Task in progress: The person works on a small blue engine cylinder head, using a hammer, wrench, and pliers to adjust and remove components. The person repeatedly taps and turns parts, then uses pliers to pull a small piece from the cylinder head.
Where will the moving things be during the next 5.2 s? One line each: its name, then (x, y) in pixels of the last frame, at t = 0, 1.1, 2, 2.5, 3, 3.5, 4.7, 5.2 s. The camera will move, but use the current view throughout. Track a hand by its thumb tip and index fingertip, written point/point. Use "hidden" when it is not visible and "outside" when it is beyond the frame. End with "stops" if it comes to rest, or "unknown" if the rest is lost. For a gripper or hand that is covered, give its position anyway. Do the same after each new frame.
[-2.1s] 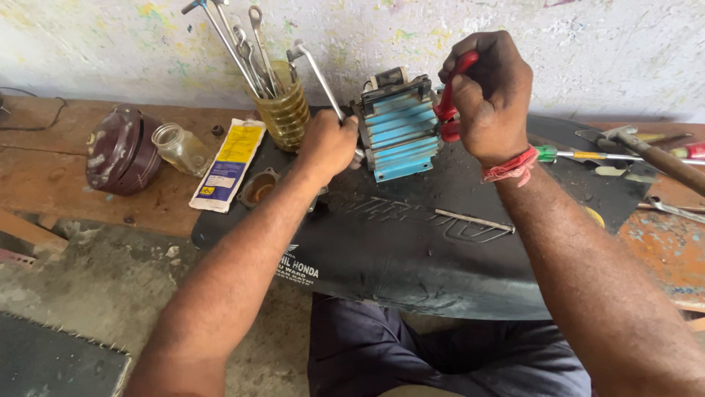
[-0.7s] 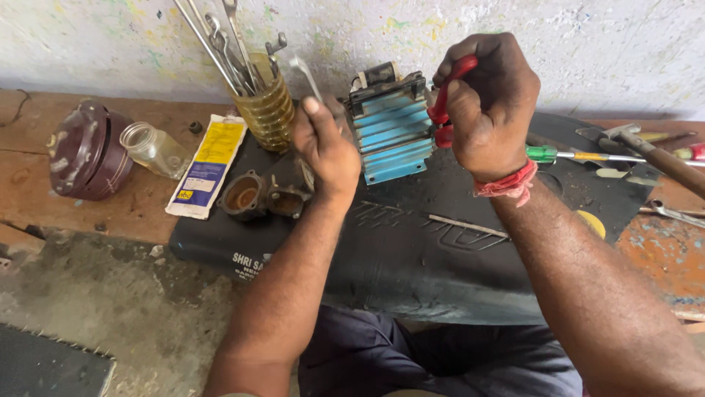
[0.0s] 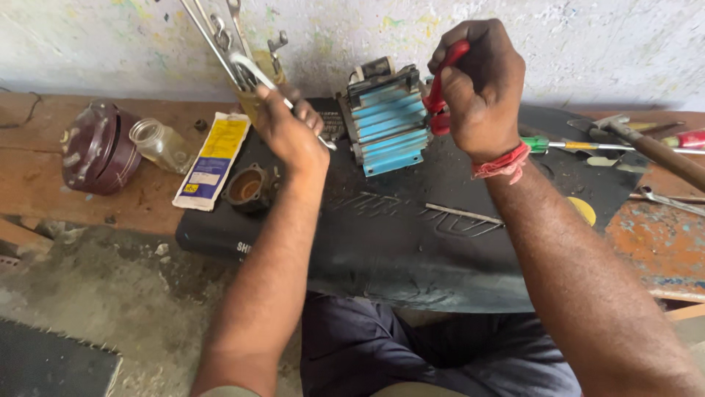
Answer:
silver offset ring wrench: (283, 100) (318, 84) (317, 80) (322, 85) (322, 86) (324, 96) (335, 111) (335, 112)
left hand: (264, 93)/(293, 100) (314, 76)/(324, 71) (313, 78)/(330, 75) (319, 84)/(342, 102) (320, 88)/(343, 109) (322, 97)/(342, 115) (335, 117)/(351, 121) (337, 119)/(352, 122)

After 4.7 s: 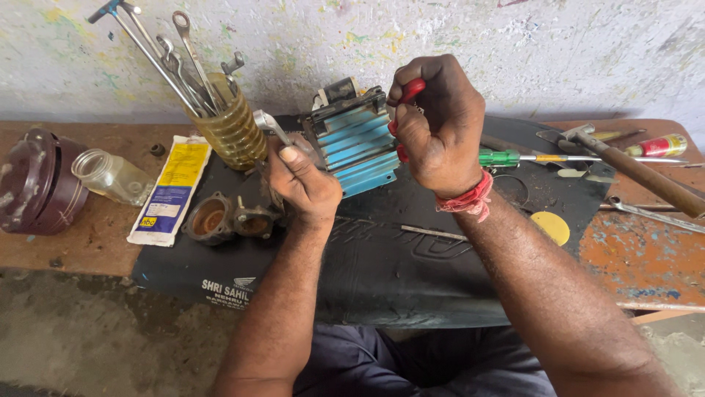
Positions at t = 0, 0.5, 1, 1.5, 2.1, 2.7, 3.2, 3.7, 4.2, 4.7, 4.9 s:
blue finned motor housing: (352, 141) (352, 141) (352, 141) (352, 141) (352, 141) (352, 141) (362, 147) (364, 147) (364, 157) stops
red-handled pliers: (400, 121) (399, 121) (396, 123) (478, 145) (558, 178) (575, 199) stops
silver offset ring wrench: (289, 143) (289, 145) (285, 151) (294, 151) (262, 130) (435, 226) (463, 184) (467, 183) stops
left hand: (288, 152)/(308, 151) (290, 154)/(310, 152) (291, 158)/(308, 153) (308, 149)/(310, 141) (283, 139)/(291, 140) (406, 226)/(413, 217) (361, 115)/(335, 89) (374, 101)/(346, 97) (382, 97)/(367, 66) (369, 152)/(352, 138) (366, 147)/(344, 143)
right hand: (410, 110)/(405, 91) (407, 113)/(404, 89) (404, 112)/(401, 82) (536, 126)/(524, 104) (611, 143)/(620, 142) (448, 242)/(453, 218) (471, 203)/(470, 203) stops

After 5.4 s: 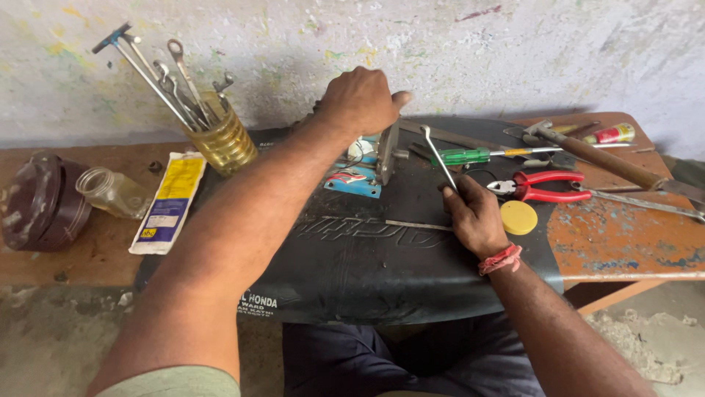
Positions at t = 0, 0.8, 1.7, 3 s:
left hand: (403, 97)/(370, 99) (286, 126)/(296, 136) (290, 129)/(292, 135) (307, 127)/(270, 131)
right hand: (447, 191)/(445, 191) (446, 192)/(443, 192) (446, 193)/(447, 192) (456, 197)/(452, 178)

